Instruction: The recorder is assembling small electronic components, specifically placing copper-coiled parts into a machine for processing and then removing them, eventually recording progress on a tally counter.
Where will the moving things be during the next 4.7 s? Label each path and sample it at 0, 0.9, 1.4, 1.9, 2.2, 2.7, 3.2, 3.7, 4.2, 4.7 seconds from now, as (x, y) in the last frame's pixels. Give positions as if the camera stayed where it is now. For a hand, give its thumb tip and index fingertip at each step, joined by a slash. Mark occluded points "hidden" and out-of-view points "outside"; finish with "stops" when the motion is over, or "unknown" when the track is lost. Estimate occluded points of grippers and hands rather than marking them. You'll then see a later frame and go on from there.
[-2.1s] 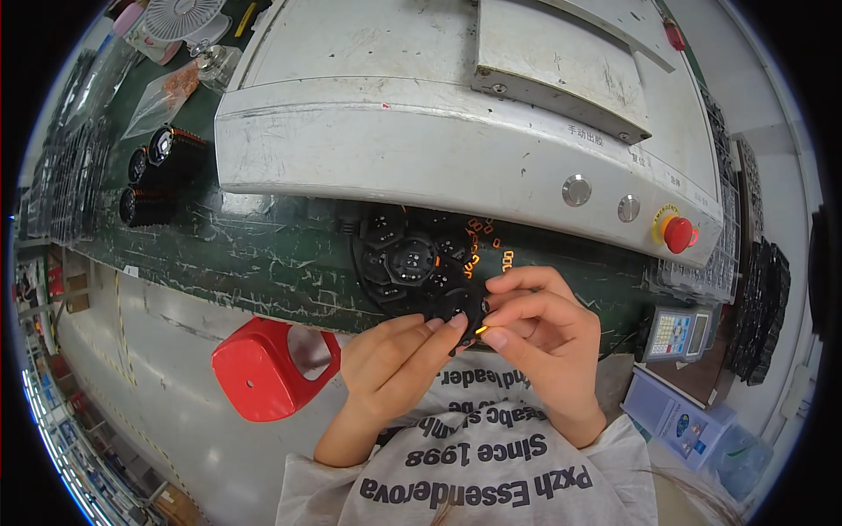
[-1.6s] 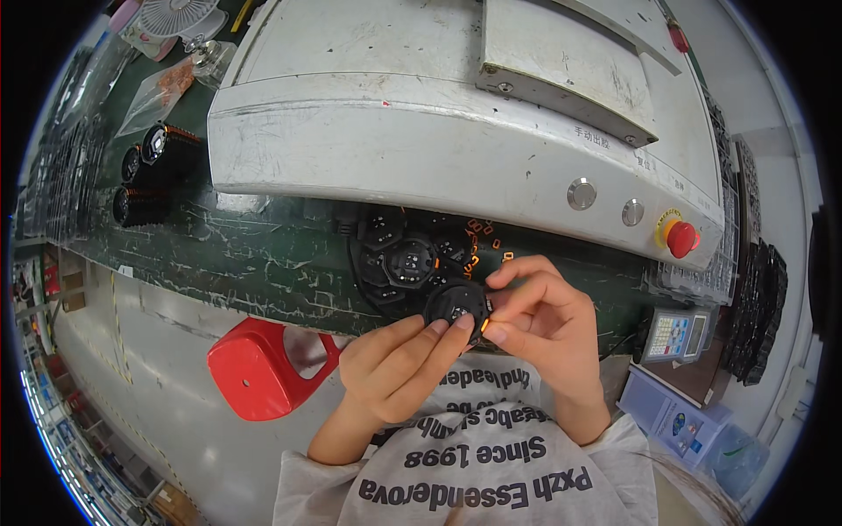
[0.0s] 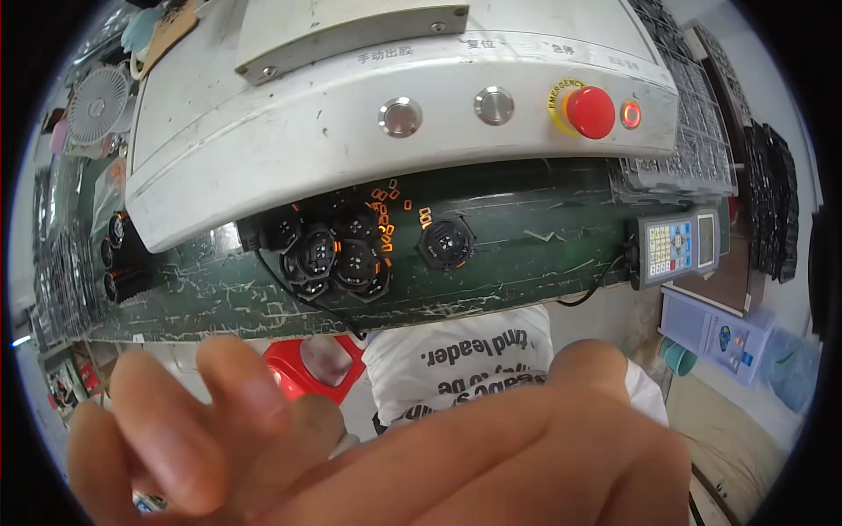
black watch case: (446, 243) (446, 243) (446, 243) (446, 243) (446, 243) (446, 243) (434, 258) (303, 289) (302, 265) hidden
stack of five black watch cases: (317, 255) (317, 255) (317, 255) (317, 255) (317, 255) (317, 255) (317, 255) (317, 255) (317, 255) (341, 269)

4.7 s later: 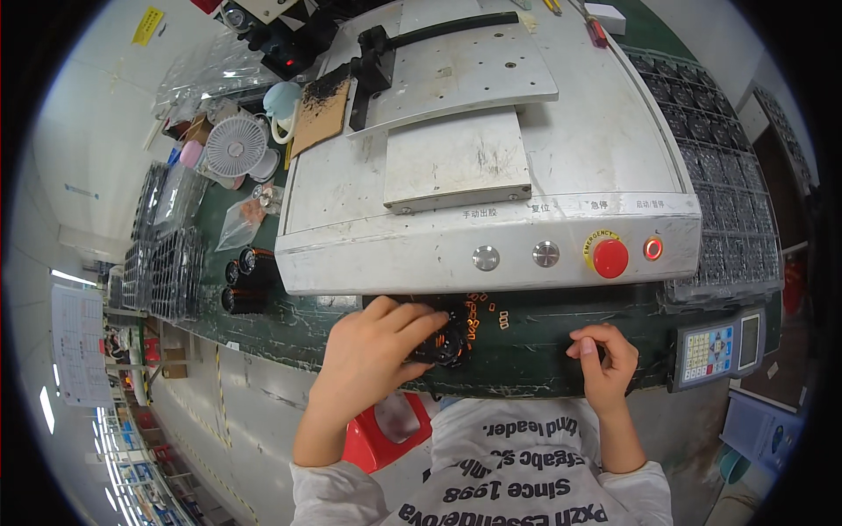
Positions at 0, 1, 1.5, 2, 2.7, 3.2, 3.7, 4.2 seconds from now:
stack of five black watch cases: (437, 342) (440, 346) (455, 364) (444, 369) (448, 371) (469, 362) (468, 366) (471, 407)
left hand: (423, 365)/(442, 316) (422, 370)/(445, 327) (462, 387)/(466, 345) (448, 391)/(449, 354) (448, 391)/(460, 360) (465, 384)/(460, 338) (468, 386)/(470, 339) (481, 451)/(491, 364)
right hand: (585, 336)/(577, 337) (583, 336)/(575, 336) (580, 338)/(575, 335) (583, 336)/(576, 335) (578, 339)/(573, 336) (494, 359)/(479, 328) (506, 345)/(495, 320) (488, 438)/(499, 384)

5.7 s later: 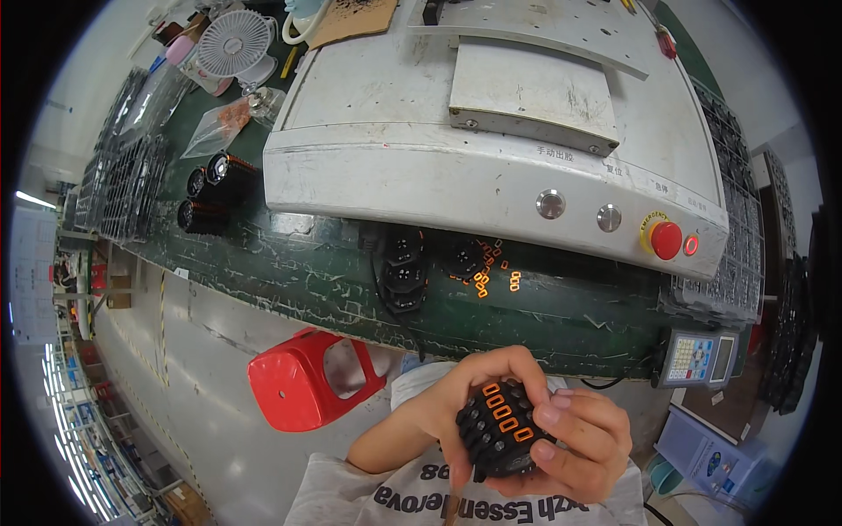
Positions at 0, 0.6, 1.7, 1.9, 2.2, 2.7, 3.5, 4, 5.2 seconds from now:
stack of five black watch cases: (501, 425) (503, 421) (579, 409) (590, 435) (587, 451) (559, 393) (365, 329) (245, 248) (239, 249)
left hand: (431, 499)/(533, 399) (467, 497)/(532, 381) (546, 465)/(542, 407) (548, 477)/(558, 449) (533, 491)/(549, 459) (530, 452)/(510, 312) (406, 352)/(361, 272) (255, 269)/(237, 232) (394, 305)/(397, 276)
right hand: (477, 475)/(536, 441) (486, 472)/(549, 428) (532, 469)/(632, 325) (545, 485)/(640, 347) (539, 491)/(629, 412) (517, 413)/(552, 367) (485, 368)/(510, 340) (525, 314)/(523, 291) (512, 317)/(509, 302)

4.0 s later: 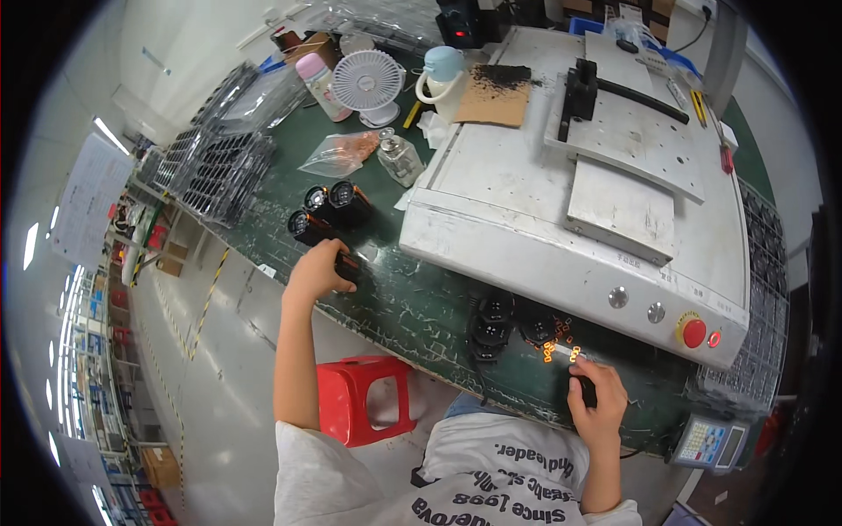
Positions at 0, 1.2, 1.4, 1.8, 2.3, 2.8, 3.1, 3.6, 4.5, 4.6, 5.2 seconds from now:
short stack of black watch cases: (489, 333) (491, 336) (494, 336) (512, 357) (503, 366) (541, 395) (532, 383) (517, 363) (543, 412) (538, 390) (545, 412)
black watch case: hidden hidden hidden hidden (549, 398) hidden hidden hidden (566, 404) (572, 404) (558, 418)
left hand: (347, 288)/(339, 251) (474, 352)/(485, 328) (476, 353)/(494, 326) (512, 366)/(532, 339) (503, 385)/(515, 345) (524, 423)/(560, 378) (528, 414)/(570, 386) (500, 381)/(534, 334) (540, 428)/(565, 391) (545, 427)/(549, 365) (544, 440)/(550, 373)
right hand: (576, 380)/(580, 360) (565, 381)/(567, 368) (564, 382)/(567, 369) (519, 396)/(523, 380) (537, 417)/(552, 403) (557, 419)/(597, 369) (578, 410)/(618, 367) (580, 408)/(608, 372) (550, 426)/(563, 376) (558, 419)/(569, 381) (538, 431)/(579, 360)

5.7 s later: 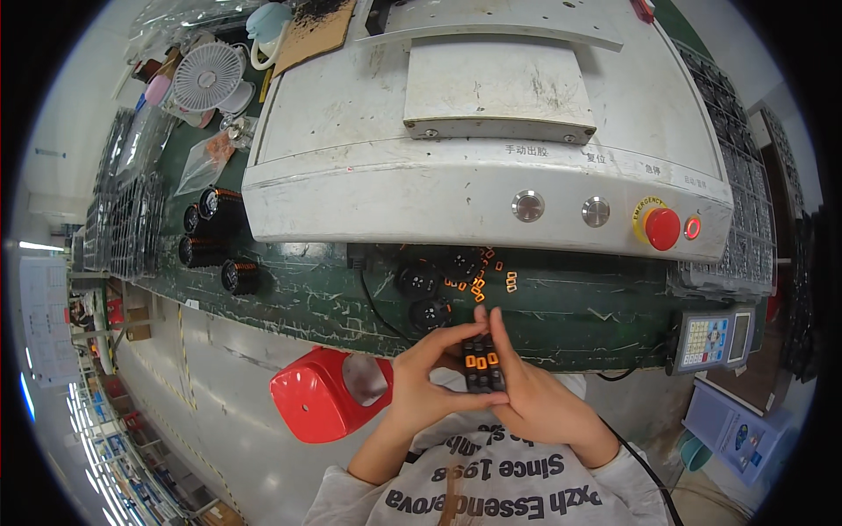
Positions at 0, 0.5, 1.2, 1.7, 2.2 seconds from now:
short stack of black watch cases: (483, 363) (414, 346) (448, 349) (384, 351) (425, 351)
black watch case: (430, 316) (447, 326) (465, 345) hidden hidden
black watch case: (418, 280) (418, 280) (418, 280) (419, 288) (466, 343)
left hand: (501, 399)/(476, 323) (433, 361)/(399, 310) (465, 363)/(447, 316) (430, 367)/(373, 317) (457, 367)/(407, 315)
right hand: (495, 391)/(504, 305) (466, 352)/(461, 334) (476, 368)/(474, 320) (439, 325)/(432, 301) (482, 365)/(481, 346)

